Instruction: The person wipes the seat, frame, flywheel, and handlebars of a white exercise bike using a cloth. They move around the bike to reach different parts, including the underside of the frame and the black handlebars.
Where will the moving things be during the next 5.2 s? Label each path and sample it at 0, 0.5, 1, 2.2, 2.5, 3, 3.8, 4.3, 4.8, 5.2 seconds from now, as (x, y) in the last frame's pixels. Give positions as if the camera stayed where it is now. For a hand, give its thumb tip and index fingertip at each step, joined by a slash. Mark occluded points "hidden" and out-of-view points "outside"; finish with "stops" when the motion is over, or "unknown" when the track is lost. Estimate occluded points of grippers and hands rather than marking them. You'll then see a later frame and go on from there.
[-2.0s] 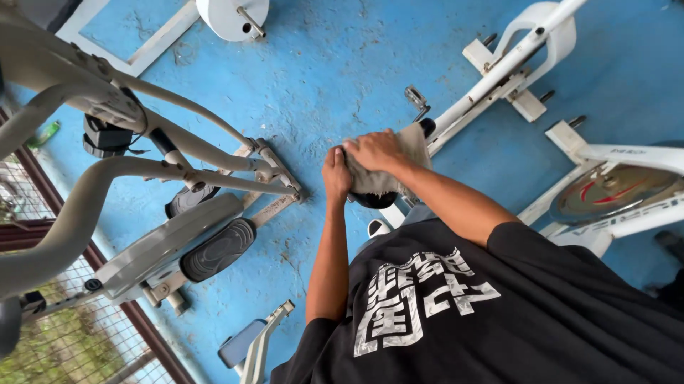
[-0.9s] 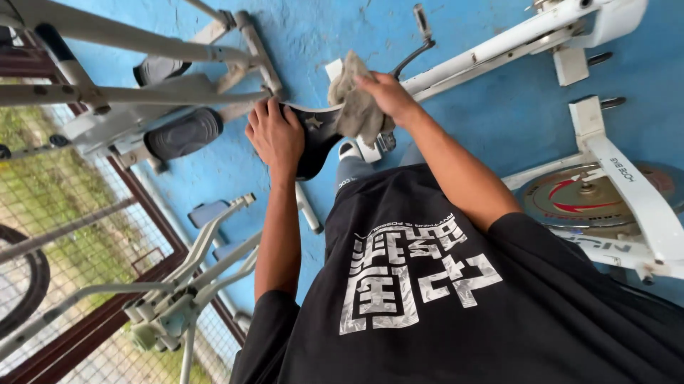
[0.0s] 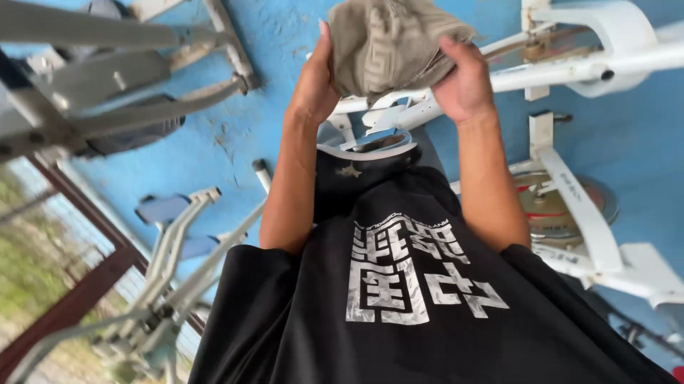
grey-beige cloth: (393, 45) (396, 43) (411, 31) (458, 69) (427, 90) (384, 110) (342, 106) (381, 100) (408, 103) (413, 93)
left hand: (335, 36)/(371, 26) (349, 62)/(336, 27) (333, 52)/(332, 32) (395, 49)/(394, 40) (379, 63)/(370, 33) (331, 111)/(337, 104) (288, 75)/(288, 69) (348, 92)/(342, 79) (405, 118)/(386, 108) (401, 117)/(388, 109)
right hand: (447, 45)/(431, 26) (442, 53)/(458, 29) (436, 55)/(437, 35) (544, 65)/(520, 72) (464, 79)/(432, 103) (379, 118)/(369, 119) (329, 125)/(314, 131) (380, 113)/(373, 110) (384, 101)/(396, 91) (396, 90)/(401, 87)

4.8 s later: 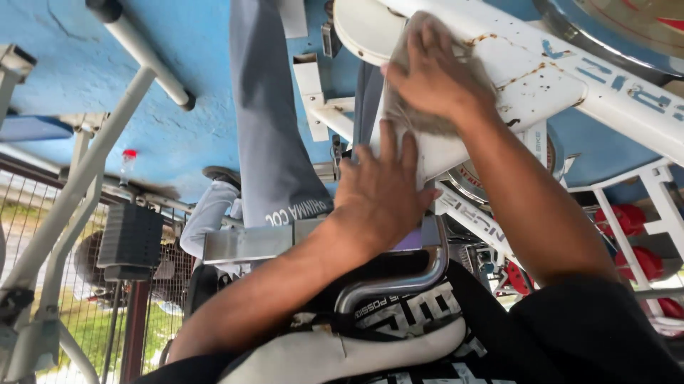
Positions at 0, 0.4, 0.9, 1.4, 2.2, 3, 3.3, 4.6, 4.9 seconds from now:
grey-beige cloth: (433, 80) (449, 61) (523, 87) (478, 10) (386, 17) outside outside (542, 34) outside
left hand: (433, 191)/(403, 134) (432, 208)/(409, 155) (435, 215)/(414, 168) (448, 216)/(431, 187) (460, 224)/(438, 197) (448, 197)/(434, 178) (445, 199)/(430, 175) (414, 187)/(411, 190) (421, 181)/(411, 175)
right hand: (393, 62)/(417, 27) (420, 39)/(430, 24) (508, 90)/(516, 51) (438, 13)/outside (350, 25)/(355, 19) (364, 11)/outside (367, 6)/outside (541, 84)/(524, 40) (437, 18)/outside

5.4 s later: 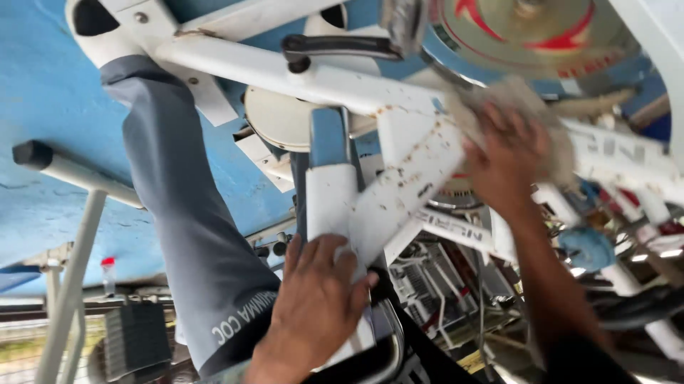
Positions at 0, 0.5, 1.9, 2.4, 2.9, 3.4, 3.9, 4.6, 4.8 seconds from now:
grey-beige cloth: (511, 130) (487, 150) (527, 191) (600, 171) (602, 128) (633, 198) (566, 123) (596, 171) (590, 184)
left hand: (369, 281)/(351, 268) (396, 245)/(390, 194) (397, 196)/(401, 160) (401, 197)/(406, 162) (394, 193)/(399, 162) (365, 186)/(368, 161) (461, 157)/(451, 149) (421, 121)/(418, 102) (371, 92)/(376, 81)
right hand: (463, 150)/(476, 120) (449, 176)/(459, 150) (542, 193)/(529, 176) (641, 151)/(654, 147) (607, 133)/(613, 116) outside/(681, 198) (584, 127)/(587, 105) (637, 174)/(632, 158) (623, 157)/(613, 137)

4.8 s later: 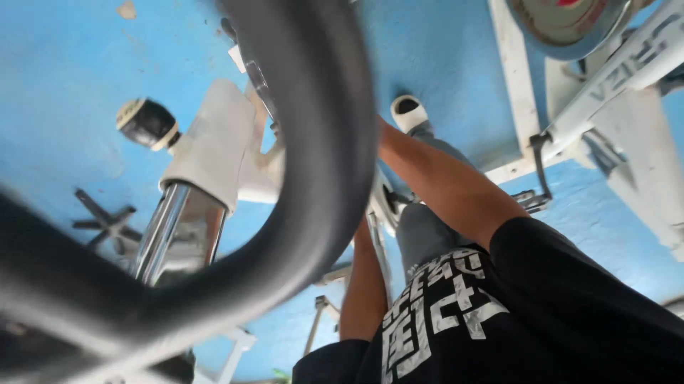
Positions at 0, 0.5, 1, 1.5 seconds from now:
grey-beige cloth: (316, 138) (329, 194) (309, 256) (242, 322)
left hand: (349, 203)/(342, 204) (353, 201)/(342, 209) (350, 200)/(339, 198) (264, 275)/(262, 252)
right hand: (287, 109)/(286, 104) (301, 176)/(304, 164) (289, 261)/(295, 220) outside

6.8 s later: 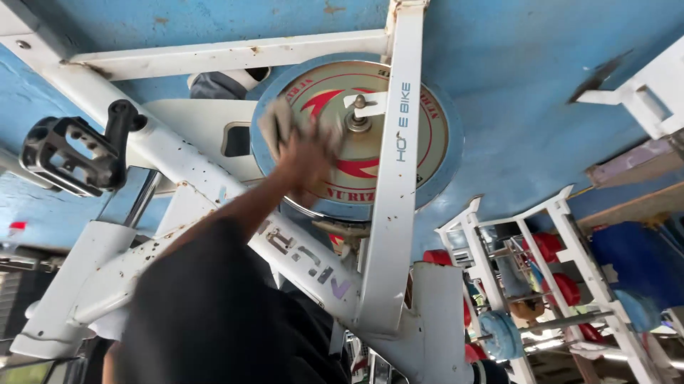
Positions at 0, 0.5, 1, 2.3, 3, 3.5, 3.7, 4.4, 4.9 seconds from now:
left hand: (332, 160)/(341, 137) (336, 114)/(326, 96) (344, 162)/(334, 157) outside outside outside outside outside outside

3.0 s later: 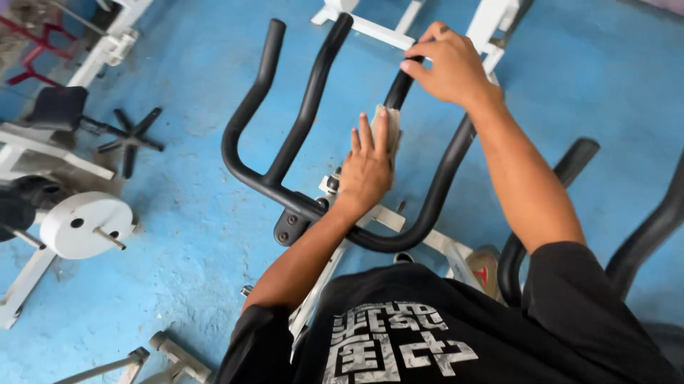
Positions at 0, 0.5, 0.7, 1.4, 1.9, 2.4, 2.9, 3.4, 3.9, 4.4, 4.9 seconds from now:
grey-beige cloth: (385, 133) (395, 100) (401, 86) (363, 167) (397, 102) (389, 121) (369, 154) (434, 68) (411, 2) (296, 136) (323, 110)
left hand: (384, 157)/(380, 111) (403, 90)/(390, 71) (403, 93)/(394, 58) (388, 233)/(379, 230) (330, 181)/(327, 185) (326, 175)/(319, 166) (332, 175)/(328, 184) (321, 177)/(319, 182) (315, 177)/(315, 178) (300, 184)/(302, 186) (277, 164)/(253, 154)
right hand: (406, 65)/(408, 56) (420, 16)/(421, 30) (414, 34)/(410, 33) (338, 206)/(329, 197) (406, 122)/(379, 106) (386, 155)/(381, 143) (375, 184)/(351, 175) (451, 83)/(451, 76) (394, 51)/(366, 30) (310, 158)/(282, 154) (326, 140)/(316, 133)

